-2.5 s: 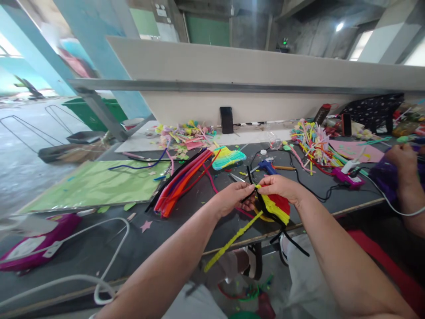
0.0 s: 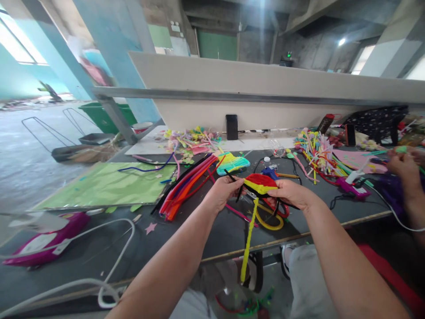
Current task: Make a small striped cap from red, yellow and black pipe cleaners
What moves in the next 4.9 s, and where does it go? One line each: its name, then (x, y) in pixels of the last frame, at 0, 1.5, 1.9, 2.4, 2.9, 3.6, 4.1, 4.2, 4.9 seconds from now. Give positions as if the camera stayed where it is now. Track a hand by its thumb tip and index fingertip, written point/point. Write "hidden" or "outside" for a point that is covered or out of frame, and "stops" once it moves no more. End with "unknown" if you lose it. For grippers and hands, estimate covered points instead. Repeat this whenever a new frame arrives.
red, yellow and black pipe cleaner cap: (260, 184) (263, 186) (276, 206) (277, 210) (277, 211) (270, 209) stops
left hand: (246, 180)/(245, 183) (247, 182)/(246, 183) (258, 191)/(253, 188) (258, 190)/(254, 191) (257, 189)/(254, 193) (256, 204)/(255, 201) (260, 198)/(257, 198) (261, 203)/(257, 204) (257, 203)/(256, 199)
right hand: (268, 193)/(266, 195) (277, 182)/(271, 176) (261, 198)/(258, 191) (261, 199)/(258, 197) (263, 195)/(260, 197) (259, 194)/(256, 199) (265, 190)/(261, 192) stops

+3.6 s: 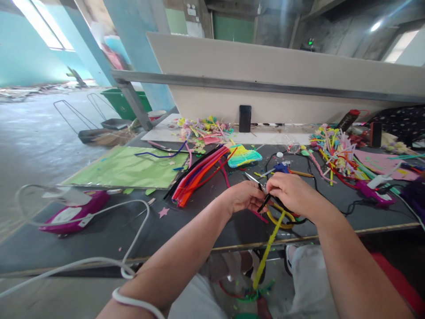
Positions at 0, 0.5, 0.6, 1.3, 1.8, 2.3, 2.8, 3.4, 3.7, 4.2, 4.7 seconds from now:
red, yellow and black pipe cleaner cap: (284, 207) (288, 207) (288, 207) (286, 208) (286, 209) (289, 210) (288, 207) (275, 177) (271, 175) (259, 191) (257, 190)
left hand: (270, 200)/(268, 197) (274, 195)/(270, 194) (274, 199)/(270, 200) (269, 199)/(269, 195) (268, 189)/(270, 192) (275, 190)/(269, 192) (269, 183)/(272, 197) (255, 170)/(254, 175) (254, 167)/(251, 174) (258, 182)/(260, 182) (258, 180)/(258, 180)
right hand: (273, 190)/(270, 195) (279, 186)/(275, 188) (278, 186)/(274, 189) (278, 187)/(273, 191) (275, 188)/(271, 190) (274, 191)/(273, 194) (274, 196)/(270, 187) (302, 174)/(294, 178) (292, 198)/(287, 196) (286, 205)/(289, 207) (283, 202)/(288, 208)

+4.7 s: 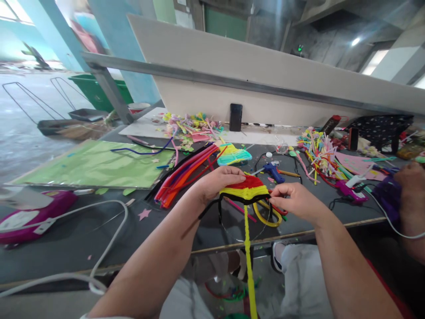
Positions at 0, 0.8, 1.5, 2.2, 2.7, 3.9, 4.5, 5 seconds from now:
red, yellow and black pipe cleaner cap: (246, 189) (250, 189) (244, 201) (253, 183) (254, 183) (234, 198) (226, 210) (225, 211)
left hand: (248, 179)/(248, 179) (251, 182)/(251, 183) (258, 210)/(258, 207) (249, 183)/(250, 177) (247, 190)/(253, 178) (246, 195)/(252, 188) (251, 205)/(252, 204) (250, 203)/(251, 203)
right hand: (271, 201)/(276, 207) (277, 205)/(271, 200) (263, 207)/(263, 205) (273, 191)/(268, 184) (269, 187)/(267, 184) (261, 207)/(261, 202) (253, 205)/(254, 204) (257, 204)/(255, 200)

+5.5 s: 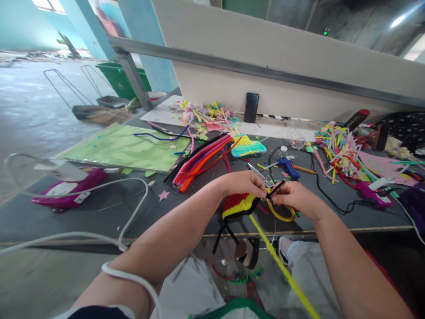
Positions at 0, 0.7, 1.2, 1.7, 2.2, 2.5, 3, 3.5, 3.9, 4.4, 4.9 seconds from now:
red, yellow and black pipe cleaner cap: (240, 203) (241, 203) (240, 203) (242, 204) (242, 206) (241, 208) (238, 207) (237, 207) (236, 206) (235, 207) (265, 176)
left hand: (266, 198)/(266, 199) (268, 193)/(264, 195) (266, 194)/(264, 195) (261, 191)/(263, 192) (268, 197)/(267, 199) (266, 197)/(266, 199) (264, 198)/(262, 200) (266, 201)/(264, 201) (264, 199)/(261, 200) (265, 201)/(262, 201) (265, 171)/(263, 174)
right hand: (271, 202)/(270, 197) (270, 201)/(272, 200) (272, 198)/(272, 197) (271, 197)/(270, 203) (272, 200)/(273, 201) (266, 202)/(267, 200) (265, 204)/(265, 205) (266, 204)/(266, 206) (268, 201)/(268, 209) (269, 209)/(270, 208) (284, 184)/(286, 188)

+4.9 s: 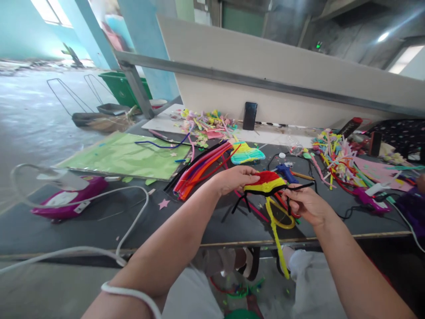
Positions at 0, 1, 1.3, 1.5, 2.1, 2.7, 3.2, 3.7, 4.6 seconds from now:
red, yellow and black pipe cleaner cap: (265, 183) (289, 188) (290, 188) (289, 189) (282, 193) (278, 190) (277, 189) (277, 190) (272, 160)
left hand: (265, 179)/(263, 181) (270, 190)/(272, 188) (271, 190)/(267, 189) (271, 190)/(266, 190) (269, 186)/(267, 189) (266, 189)/(265, 188) (264, 188)/(263, 189) (264, 190)/(261, 190) (272, 183)/(270, 180)
right hand: (283, 191)/(285, 195) (295, 188)/(288, 184) (294, 187)/(288, 185) (293, 187)/(289, 185) (290, 187)/(282, 190) (290, 195)/(286, 195) (293, 195)/(284, 193) (294, 197)/(287, 196) (305, 168)/(298, 167)

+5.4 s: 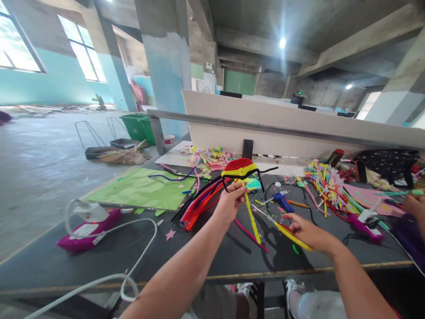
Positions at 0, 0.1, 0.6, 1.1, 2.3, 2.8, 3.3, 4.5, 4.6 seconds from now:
red, yellow and black pipe cleaner cap: (240, 169) (237, 167) (248, 173) (247, 175) (258, 182) (260, 180) (263, 181) (268, 184) (267, 183)
scissors with red and yellow handles: (282, 227) (299, 219) (294, 215) (292, 217) (289, 214) (270, 236) (260, 235) (256, 225) (255, 224)
left hand: (246, 188)/(246, 185) (244, 186)/(244, 184) (254, 193)/(253, 191) (254, 193)/(253, 192) (262, 202)/(263, 200) (264, 201)/(261, 200) (267, 203)/(263, 201) (270, 208)/(267, 204) (270, 206)/(265, 203)
right hand: (290, 237)/(281, 220) (299, 231)/(293, 217) (288, 223)/(291, 210) (287, 222)/(289, 210) (288, 218)/(286, 211) (277, 260)/(268, 252) (268, 257)/(259, 252) (256, 235)/(259, 246) (255, 234)/(256, 244)

